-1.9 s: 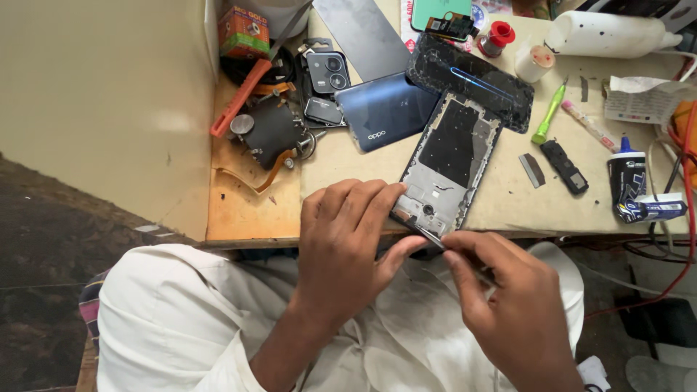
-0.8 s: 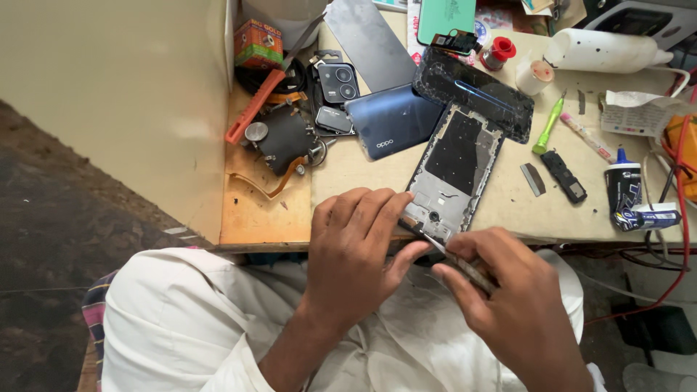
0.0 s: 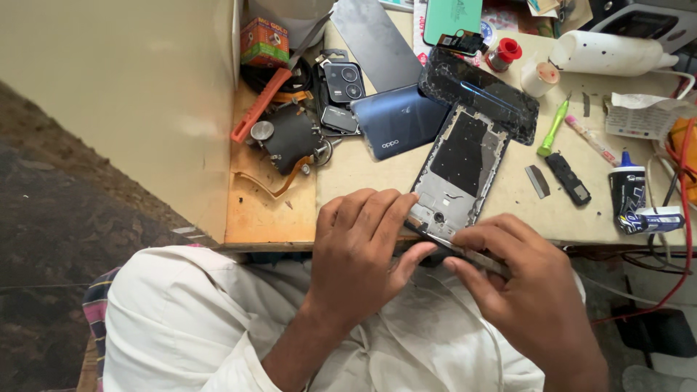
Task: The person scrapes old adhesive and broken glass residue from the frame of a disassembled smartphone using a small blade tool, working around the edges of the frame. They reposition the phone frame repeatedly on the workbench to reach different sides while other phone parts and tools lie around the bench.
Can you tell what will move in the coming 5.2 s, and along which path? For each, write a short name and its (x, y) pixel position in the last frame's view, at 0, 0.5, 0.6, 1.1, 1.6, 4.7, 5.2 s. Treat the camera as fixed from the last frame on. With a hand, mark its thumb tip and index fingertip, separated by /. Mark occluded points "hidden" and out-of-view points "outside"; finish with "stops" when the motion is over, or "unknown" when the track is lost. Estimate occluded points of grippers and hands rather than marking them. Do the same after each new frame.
disassembled smartphone frame: (457, 180) (457, 179) (457, 178) (458, 178) (458, 179) hidden (440, 176)
metal tweezers: (475, 258) (479, 264) (481, 266) (482, 267) (484, 261) hidden (474, 241)

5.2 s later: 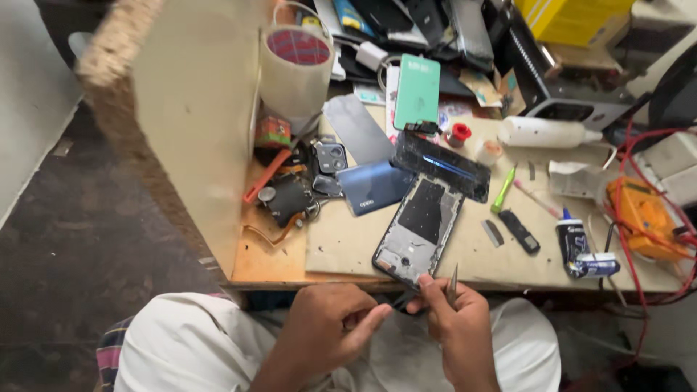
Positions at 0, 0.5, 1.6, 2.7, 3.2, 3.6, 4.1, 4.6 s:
disassembled smartphone frame: (419, 232) (431, 244) (399, 251) (402, 260) stops
metal tweezers: (452, 291) (500, 314) (523, 300) (480, 283) (474, 270) (484, 272) (501, 308) (499, 307)
left hand: (383, 315)/(368, 315) (378, 309)/(365, 310) (415, 295)/(413, 258) (420, 305)/(414, 264) stops
right hand: (431, 281)/(422, 302) (462, 303)/(450, 294) (524, 315)/(516, 275) (476, 297)/(479, 265) (473, 281)/(473, 255) (494, 279)/(484, 261) (499, 324)/(496, 288) (498, 319)/(495, 291)

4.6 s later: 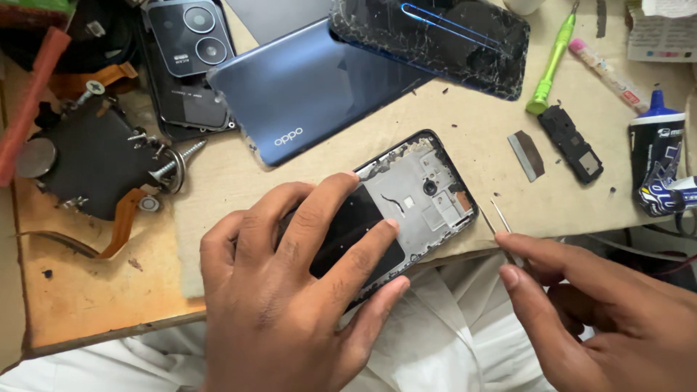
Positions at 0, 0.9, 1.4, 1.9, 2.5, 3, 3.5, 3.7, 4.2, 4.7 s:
disassembled smartphone frame: (366, 223) (361, 222) (367, 214) (373, 205) (361, 226) (373, 230) (395, 245) (403, 243) (429, 214) (428, 210)
metal tweezers: (513, 255) (498, 254) hidden hidden (478, 260) (496, 261) (489, 243) (483, 252) (529, 321) (522, 326)
right hand: (510, 273)/(508, 233) (493, 274)/(499, 238) unknown

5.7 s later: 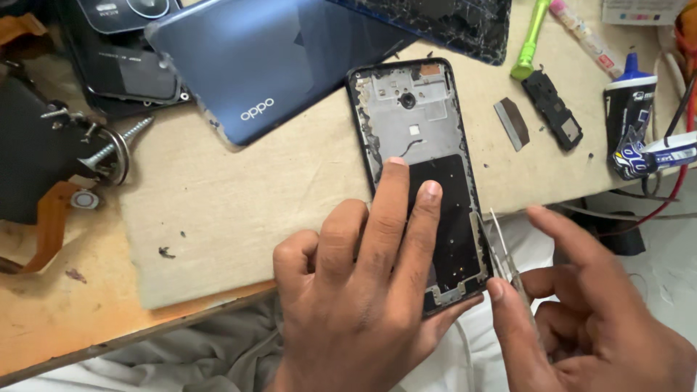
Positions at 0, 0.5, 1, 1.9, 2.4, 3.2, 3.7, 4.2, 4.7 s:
disassembled smartphone frame: (418, 181) (416, 181) (415, 184) (417, 189) (419, 189) (417, 193) stops
metal tweezers: (509, 274) (495, 255) (484, 218) (481, 214) (476, 185) (479, 184) (468, 155) (466, 105) (469, 74)
left hand: (493, 281)/(420, 192) (488, 278)/(417, 193) (474, 294)/(418, 196) (465, 294)/(423, 194) (472, 292)/(426, 188) (464, 297)/(423, 195) (465, 300)/(420, 194) (466, 304)/(428, 195) (464, 313)/(415, 200)
right hand: (502, 285)/(531, 224) (499, 277)/(507, 252) (484, 240)/(484, 217) (486, 233)/(490, 209) (479, 203)/(484, 187) (480, 198)/(473, 180) (473, 188)/(472, 185) (475, 117)/(473, 111) (490, 93)/(476, 70)

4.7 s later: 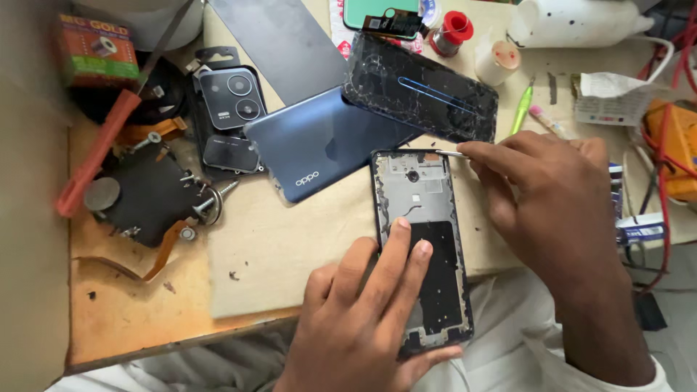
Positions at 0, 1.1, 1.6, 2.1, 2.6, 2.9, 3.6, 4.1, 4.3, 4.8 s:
disassembled smartphone frame: (421, 246) (402, 223) (400, 216) (403, 216) (402, 217) (403, 217) (400, 218) stops
metal tweezers: (463, 156) (469, 207) (491, 226) (465, 237) (455, 241) (459, 249) (462, 259) (455, 281) (448, 292) (456, 297)
left hand: (457, 352)/(417, 249) (394, 328)/(353, 232) (393, 322)/(336, 227) (392, 321)/(338, 231) (391, 317)/(338, 229) (387, 318)/(333, 231) (379, 325)/(341, 222) (370, 325)/(339, 225) (368, 324)/(338, 224) (371, 332)/(340, 227)
right hand: (480, 171)/(469, 154) (489, 232)/(450, 219) (510, 270)/(452, 257) (494, 249)/(458, 240) (478, 258)/(430, 239) (492, 283)/(442, 260) (476, 272)/(436, 263) (473, 311)/(429, 296) (451, 307)/(409, 293) (459, 313)/(432, 280)

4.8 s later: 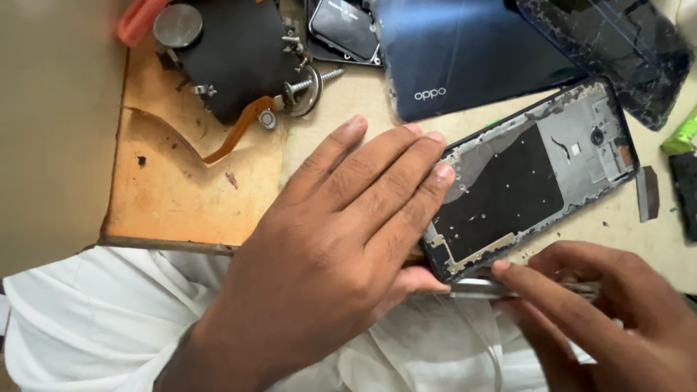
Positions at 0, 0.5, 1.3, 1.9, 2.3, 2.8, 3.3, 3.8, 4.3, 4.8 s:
metal tweezers: (523, 289) (508, 270) (488, 290) (491, 294) (487, 291) (494, 297) (511, 310) (507, 318) (504, 322) (505, 327)
right hand: (515, 305)/(503, 263) (521, 271)/(527, 247) (506, 312)/(499, 277) (497, 312)/(507, 277) (504, 301)/(502, 278) (490, 315)/(499, 286) (485, 315)/(502, 292) (475, 306)/(494, 278) (471, 316)/(490, 292) (469, 310)/(491, 293)

